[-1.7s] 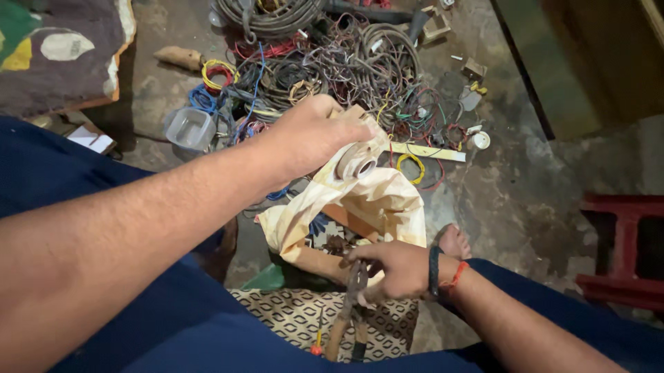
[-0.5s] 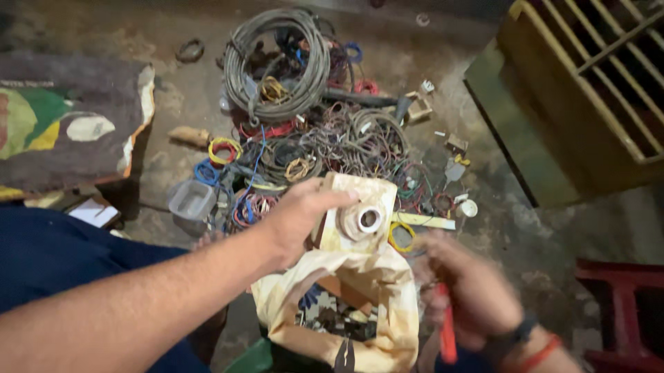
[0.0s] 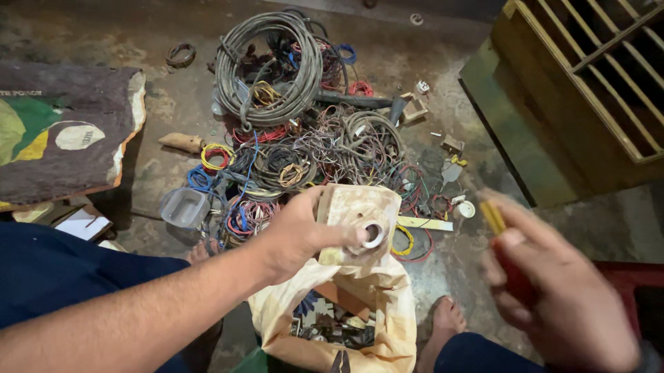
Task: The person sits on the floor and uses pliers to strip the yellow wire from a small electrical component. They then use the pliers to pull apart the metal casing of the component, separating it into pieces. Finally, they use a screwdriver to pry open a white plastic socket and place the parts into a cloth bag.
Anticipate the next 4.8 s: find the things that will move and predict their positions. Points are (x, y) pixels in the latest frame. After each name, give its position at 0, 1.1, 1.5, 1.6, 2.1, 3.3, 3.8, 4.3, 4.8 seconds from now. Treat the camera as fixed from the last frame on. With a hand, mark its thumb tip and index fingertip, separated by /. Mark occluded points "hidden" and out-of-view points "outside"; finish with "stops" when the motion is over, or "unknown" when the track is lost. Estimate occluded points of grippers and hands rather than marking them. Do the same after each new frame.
white plastic socket on wooden box: (359, 225) (353, 216) (339, 255) (337, 267) (343, 279) (357, 265) (349, 257) (342, 262) (343, 250)
red and yellow screwdriver: (500, 236) (409, 270) (390, 309) (388, 321) (381, 317) (415, 332) (399, 326) (397, 334) (390, 317)
left hand: (361, 236)/(360, 200) (368, 255)/(338, 213) (352, 293)/(322, 250) (352, 304)/(321, 258) (360, 308)/(330, 264) (375, 303)/(344, 264) (362, 293)/(332, 255) (356, 298)/(327, 261) (353, 286)/(325, 252)
right hand: (499, 253)/(472, 212) (424, 297)/(415, 254) (408, 332)/(388, 320) (401, 341)/(384, 325) (405, 354)/(397, 317) (443, 346)/outside (419, 342)/(401, 324) (409, 351)/(395, 318) (403, 332)/(386, 313)

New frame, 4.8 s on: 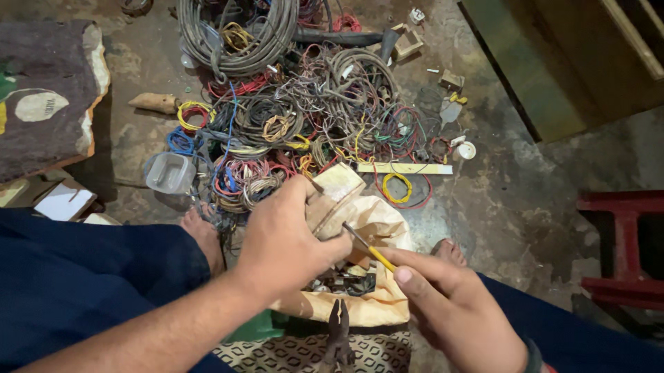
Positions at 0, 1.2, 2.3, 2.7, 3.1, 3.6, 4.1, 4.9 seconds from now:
white plastic socket on wooden box: (333, 199) (331, 192) (329, 222) (323, 204) (321, 196) (326, 202) (331, 198) (357, 204)
red and yellow screwdriver: (386, 262) (386, 254) (409, 235) (392, 265) (378, 253) (374, 264) (354, 247) (367, 251)
left hand: (346, 233)/(315, 202) (344, 232)/(302, 215) (308, 174)/(336, 184) (292, 153)/(317, 163) (296, 154)/(314, 164) (311, 171)/(317, 183) (308, 159)/(318, 172) (305, 159)/(338, 168)
right hand: (399, 275)/(381, 258) (401, 265)/(379, 253) (418, 251)/(400, 245) (403, 287)/(394, 251) (391, 284)/(386, 246) (382, 278)/(375, 248) (361, 260)/(354, 264) (371, 262)/(360, 292)

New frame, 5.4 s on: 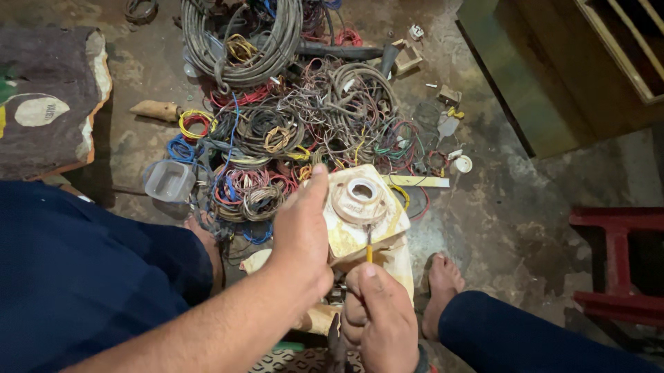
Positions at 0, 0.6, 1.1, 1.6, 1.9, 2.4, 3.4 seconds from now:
white plastic socket on wooden box: (362, 210) (356, 219) (356, 230) (362, 240) (362, 246) (334, 222) (355, 219)
red and yellow screwdriver: (369, 256) (371, 279) (369, 280) (374, 284) (372, 290) (420, 274) (449, 203)
left hand: (315, 169)/(337, 178) (381, 237)/(347, 201) (354, 271)/(345, 209) (356, 280)/(341, 220) (353, 281)/(339, 219) (340, 223)/(346, 205) (322, 192)/(321, 181)
right hand: (371, 267)/(360, 297) (377, 280)/(364, 307) (376, 287)/(376, 322) (380, 293)/(391, 330) (382, 297)/(398, 332) (400, 275)/(427, 296) (415, 233)/(434, 220)

